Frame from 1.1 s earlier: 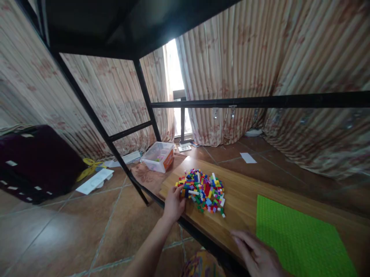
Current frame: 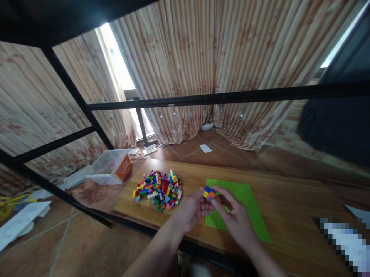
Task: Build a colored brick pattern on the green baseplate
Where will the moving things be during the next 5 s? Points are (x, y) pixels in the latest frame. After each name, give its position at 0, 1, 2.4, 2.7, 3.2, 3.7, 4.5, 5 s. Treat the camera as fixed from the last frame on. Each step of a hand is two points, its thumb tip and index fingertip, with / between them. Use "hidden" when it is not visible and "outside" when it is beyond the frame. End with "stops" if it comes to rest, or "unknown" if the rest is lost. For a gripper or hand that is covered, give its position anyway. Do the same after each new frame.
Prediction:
yellow brick: (205, 194) (188, 190) (208, 194) (209, 201) (210, 200) (217, 195) (218, 195) (219, 192)
blue brick: (209, 190) (190, 185) (231, 200) (229, 203) (231, 203) (234, 200) (233, 200) (235, 202)
small orange brick: (212, 195) hidden (184, 194) stops
left hand: (206, 188)/(212, 197) (189, 181)/(190, 189) (211, 200)/(212, 196) (211, 205)/(213, 204) (213, 204)/(214, 205) (223, 199)/(219, 198) (220, 198)/(220, 194) (216, 194)/(220, 192)
right hand: (214, 199)/(211, 188) (191, 203)/(189, 203) (234, 200)/(229, 198) (234, 205)/(228, 202) (236, 204)/(229, 199) (238, 201)/(229, 198) (237, 203)/(230, 200) (238, 205)/(231, 202)

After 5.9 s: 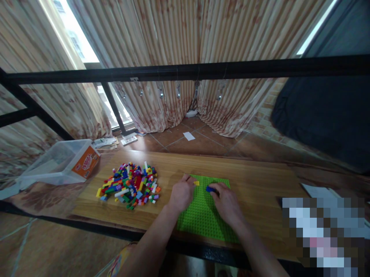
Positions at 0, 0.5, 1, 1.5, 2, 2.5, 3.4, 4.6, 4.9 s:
blue brick: (209, 189) (209, 188) (205, 188) (206, 187) (206, 188) (205, 188) (200, 188) stops
left hand: (195, 185)/(197, 183) (196, 188)/(198, 187) (197, 187)/(200, 187) (195, 187)/(198, 188) (192, 187)/(195, 190) (193, 188)/(197, 190) (193, 189)/(196, 193) (196, 187)/(200, 184) (196, 186)/(200, 185)
right hand: (213, 192)/(207, 189) (212, 191)/(207, 188) (209, 190)/(202, 188) (211, 190)/(204, 187) (211, 190)/(204, 187) (210, 190)/(203, 187) (205, 190)/(198, 190) (209, 184)/(207, 184) (205, 186)/(203, 184)

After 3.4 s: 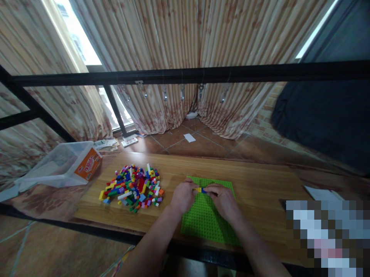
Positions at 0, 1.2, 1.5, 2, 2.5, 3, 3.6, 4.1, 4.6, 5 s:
left hand: (196, 191)/(199, 195) (199, 189)/(203, 186) (199, 189)/(203, 187) (200, 190)/(203, 189) (197, 194)/(203, 186) (194, 192)/(200, 186) (199, 201)/(202, 191) (199, 204)/(203, 192) (162, 178)/(165, 170) (150, 180)/(152, 187)
right hand: (208, 192)/(202, 192) (212, 186)/(210, 186) (208, 188)/(207, 186) (208, 189)/(206, 188) (208, 190)/(206, 188) (222, 185)/(218, 182) (208, 192)/(203, 191) (207, 191)/(203, 189) (209, 191)/(207, 186) (204, 192)/(202, 190)

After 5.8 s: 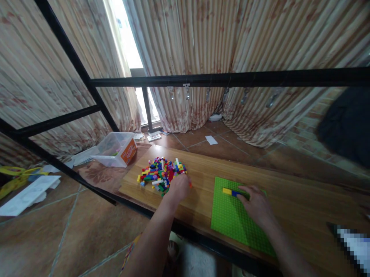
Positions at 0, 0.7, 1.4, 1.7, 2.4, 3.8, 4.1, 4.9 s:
small orange brick: (191, 185) (224, 188) (246, 191) (244, 194) hidden (243, 195) (243, 195) hidden
left hand: (187, 186)/(189, 187) (222, 191)/(227, 192) (221, 191)/(224, 182) (221, 193)/(225, 186) (241, 210)/(244, 196) (219, 189)/(222, 176) (227, 197)/(230, 187) (241, 210)/(236, 194)
right hand: (240, 193)/(237, 188) (234, 194)/(228, 187) (247, 193)/(241, 190) (245, 197)/(240, 194) (244, 196)/(239, 194) (256, 191)/(249, 188) (247, 191)/(239, 189) (240, 194)/(236, 194)

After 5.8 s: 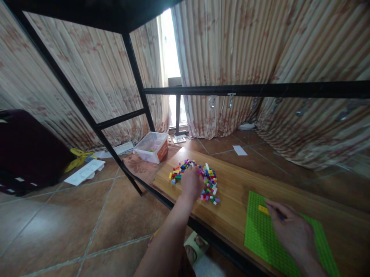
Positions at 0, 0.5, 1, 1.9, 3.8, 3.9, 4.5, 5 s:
light purple brick: hidden hidden (225, 182) (257, 204) (250, 202) (252, 202) (228, 203) (228, 199)
magenta brick piece: hidden hidden (222, 178) (253, 203) hidden hidden hidden hidden
left hand: (200, 176)/(202, 173) (200, 173)/(197, 170) (221, 180)/(220, 178) (257, 197)/(253, 203) unknown
right hand: (269, 207)/(265, 204) (267, 207)/(264, 205) (261, 203)/(256, 199) (254, 206)/(252, 199) (250, 203)/(248, 198) (250, 203)/(248, 198) (229, 205)/(223, 202) (230, 202)/(224, 196)

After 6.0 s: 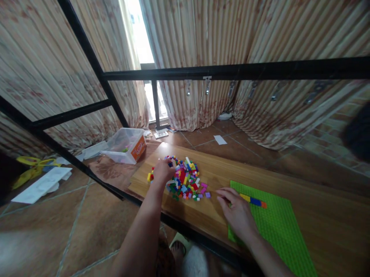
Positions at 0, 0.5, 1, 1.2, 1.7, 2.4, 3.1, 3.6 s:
small orange brick: hidden hidden (231, 189) (231, 191) (219, 198) hidden hidden (206, 190)
small blue brick: hidden (175, 160) (227, 187) (220, 185) (207, 180) (217, 180) (269, 202) (243, 201)
left hand: (171, 168)/(172, 163) (178, 165)/(178, 160) (228, 186)/(230, 190) (234, 189)/(233, 196) (208, 175)/(209, 181) (223, 183)/(220, 184) (234, 190)/(238, 191) (233, 195)/(238, 191)
right hand: (220, 196)/(214, 193) (227, 196)/(221, 193) (228, 194)/(227, 182) (230, 196)/(226, 185) (218, 202)/(214, 196) (223, 197)/(220, 182) (271, 209)/(267, 199) (243, 207)/(243, 197)

